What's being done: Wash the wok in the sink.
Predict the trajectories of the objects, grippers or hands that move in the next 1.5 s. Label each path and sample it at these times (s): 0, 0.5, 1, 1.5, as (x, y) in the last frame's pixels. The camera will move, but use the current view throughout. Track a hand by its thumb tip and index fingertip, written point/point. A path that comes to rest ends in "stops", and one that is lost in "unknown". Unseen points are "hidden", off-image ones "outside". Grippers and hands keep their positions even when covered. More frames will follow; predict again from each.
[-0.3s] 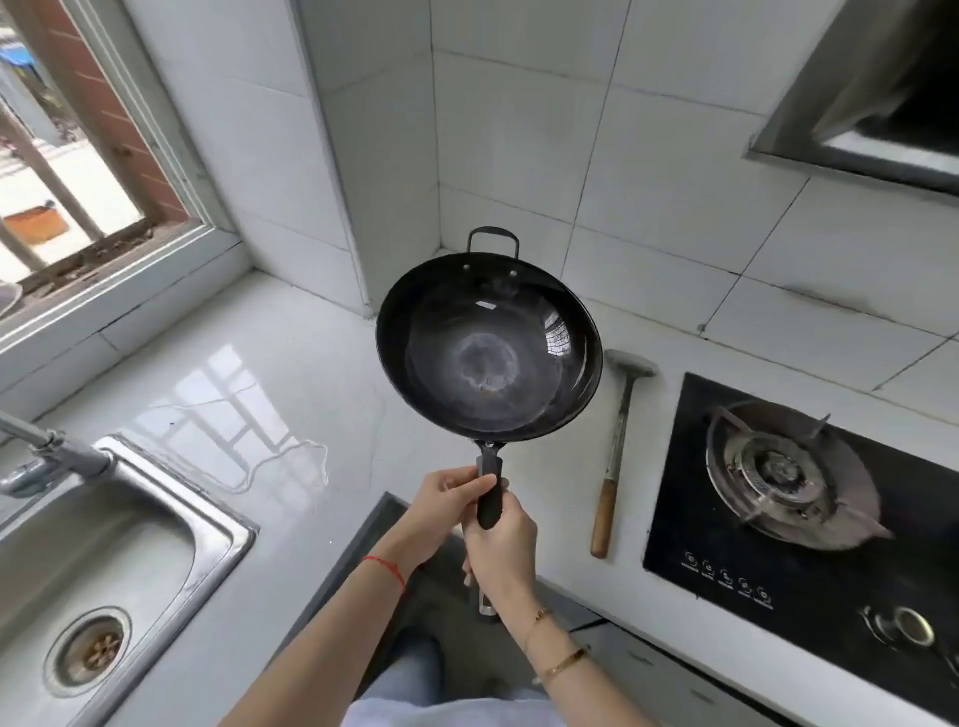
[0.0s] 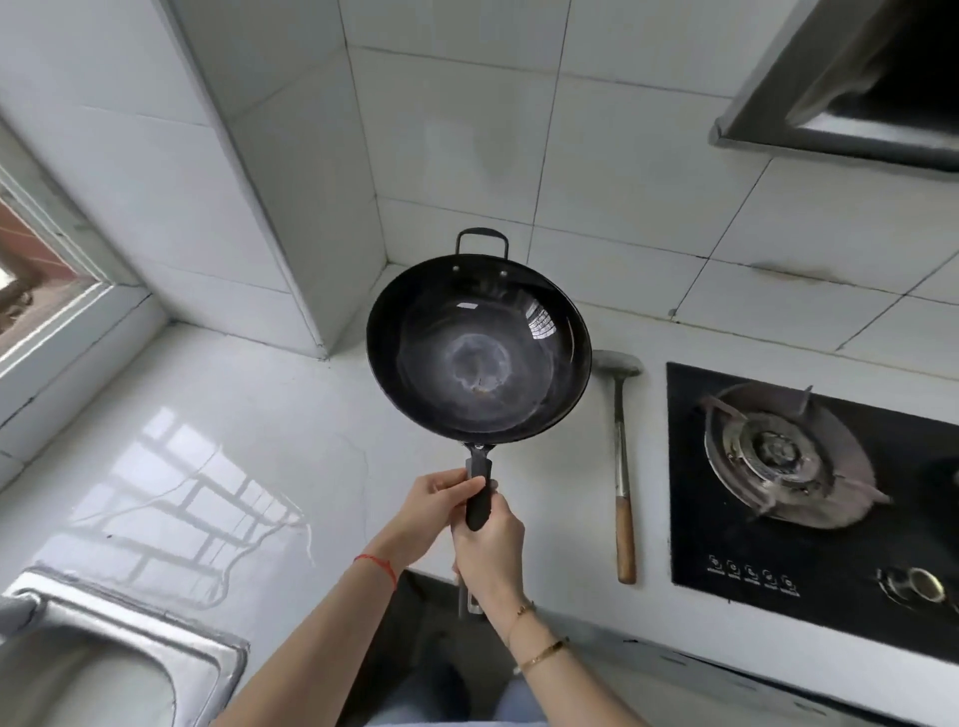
left hand: (483, 482)/(496, 487) (480, 464)/(492, 475) (472, 462)/(482, 472) (468, 469)/(478, 468)
right hand: (455, 499)/(462, 492) (455, 476)/(462, 471) (446, 476)/(455, 473) (440, 486)/(452, 484)

